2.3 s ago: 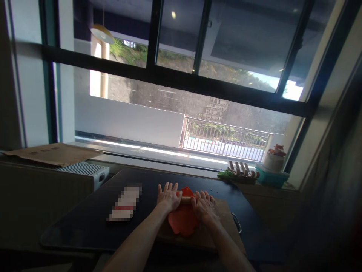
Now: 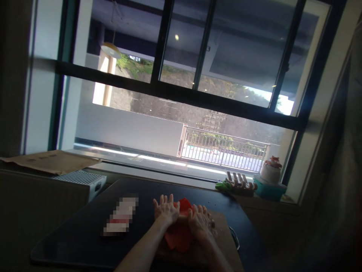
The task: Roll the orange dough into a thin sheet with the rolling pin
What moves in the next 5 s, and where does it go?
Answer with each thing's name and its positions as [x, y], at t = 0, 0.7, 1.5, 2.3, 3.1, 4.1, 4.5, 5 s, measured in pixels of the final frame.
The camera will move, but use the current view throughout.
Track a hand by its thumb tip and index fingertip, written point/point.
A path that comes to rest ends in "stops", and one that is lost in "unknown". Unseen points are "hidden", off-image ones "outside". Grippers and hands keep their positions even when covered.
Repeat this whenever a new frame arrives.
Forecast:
left hand: [178, 202]/[171, 195] [177, 194]/[171, 188] [178, 192]/[171, 186] [177, 201]/[172, 193] [177, 198]/[172, 190] [177, 192]/[171, 186] [178, 199]/[171, 191] [177, 188]/[171, 183]
right hand: [191, 209]/[194, 206] [189, 199]/[192, 200] [189, 196]/[192, 196] [190, 206]/[194, 203] [189, 203]/[193, 201] [189, 196]/[193, 196] [190, 204]/[193, 202] [189, 192]/[192, 194]

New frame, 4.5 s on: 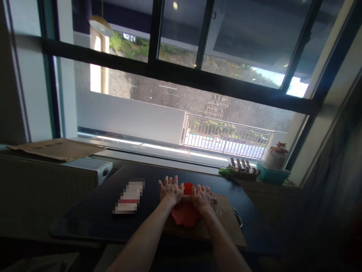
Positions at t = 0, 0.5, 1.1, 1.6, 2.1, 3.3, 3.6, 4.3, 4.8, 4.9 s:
left hand: [182, 183]/[176, 176] [181, 173]/[175, 168] [182, 184]/[176, 176] [181, 173]/[175, 168] [182, 183]/[176, 176] [182, 184]/[175, 177] [182, 179]/[175, 172] [182, 185]/[175, 178] [182, 177]/[175, 171] [182, 176]/[175, 170]
right hand: [194, 187]/[197, 186] [192, 176]/[195, 179] [194, 187]/[196, 187] [192, 177]/[195, 179] [194, 186]/[196, 186] [194, 187]/[197, 187] [193, 181]/[196, 183] [194, 190]/[197, 189] [193, 179]/[196, 182] [193, 178]/[196, 181]

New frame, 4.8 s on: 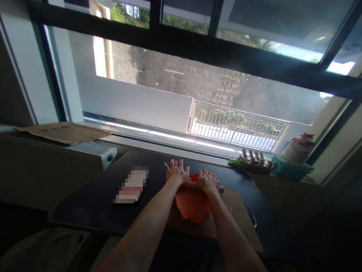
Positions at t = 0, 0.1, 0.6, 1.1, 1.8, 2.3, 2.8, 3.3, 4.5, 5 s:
wooden rolling pin: [195, 186] [195, 185] [195, 190] [194, 186] [195, 192] [194, 184] [195, 195] [197, 209] [206, 176] [207, 179]
orange dough sheet: [193, 200] [193, 200] [193, 198] [192, 199] [192, 199] [192, 198] [192, 198] [185, 189] stops
left hand: [188, 166]/[181, 160] [188, 166]/[181, 159] [188, 177]/[181, 169] [188, 167]/[181, 161] [188, 179]/[181, 170] [188, 168]/[181, 161] [186, 186]/[182, 174] [173, 213]/[170, 192] unknown
right hand: [200, 170]/[203, 173] [200, 169]/[203, 172] [200, 183]/[203, 182] [199, 171]/[202, 173] [200, 185]/[204, 184] [199, 171]/[201, 174] [200, 196]/[204, 187] [243, 219]/[242, 210] [218, 182]/[214, 179] [216, 182]/[214, 180]

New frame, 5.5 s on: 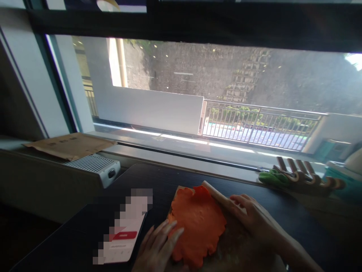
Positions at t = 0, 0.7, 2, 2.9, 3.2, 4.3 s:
wooden rolling pin: [231, 207] [217, 186] [217, 186] [217, 186] [217, 186] [212, 188]
orange dough sheet: [197, 224] [199, 222] [188, 176] [215, 219] [217, 219] [219, 222]
right hand: [232, 205]/[228, 199] [209, 182]/[206, 184] [208, 187]/[204, 188] [233, 208]/[225, 210] [233, 206]/[225, 210] [228, 190]/[222, 187]

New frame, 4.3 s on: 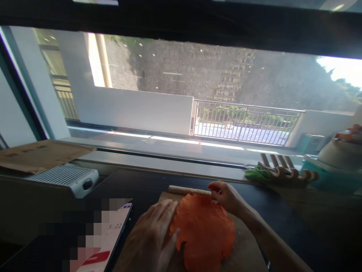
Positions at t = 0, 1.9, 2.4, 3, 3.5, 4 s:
wooden rolling pin: [198, 193] [209, 218] [207, 225] [206, 204] [222, 196] [220, 201]
orange dough sheet: [202, 230] [198, 246] [196, 244] [200, 244] [195, 244] [198, 240]
right hand: [213, 193]/[208, 190] [183, 203]/[185, 194] [179, 203]/[182, 191] [194, 177]/[195, 181] [222, 204]/[219, 202] [223, 211]/[218, 203]

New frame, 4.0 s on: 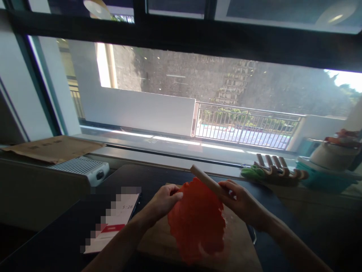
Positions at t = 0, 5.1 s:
wooden rolling pin: [216, 189] [211, 196]
orange dough sheet: [197, 219] [189, 222]
left hand: [185, 194]/[186, 198] [161, 228]/[168, 218]
right hand: [218, 197]/[215, 191] [189, 174]/[192, 174]

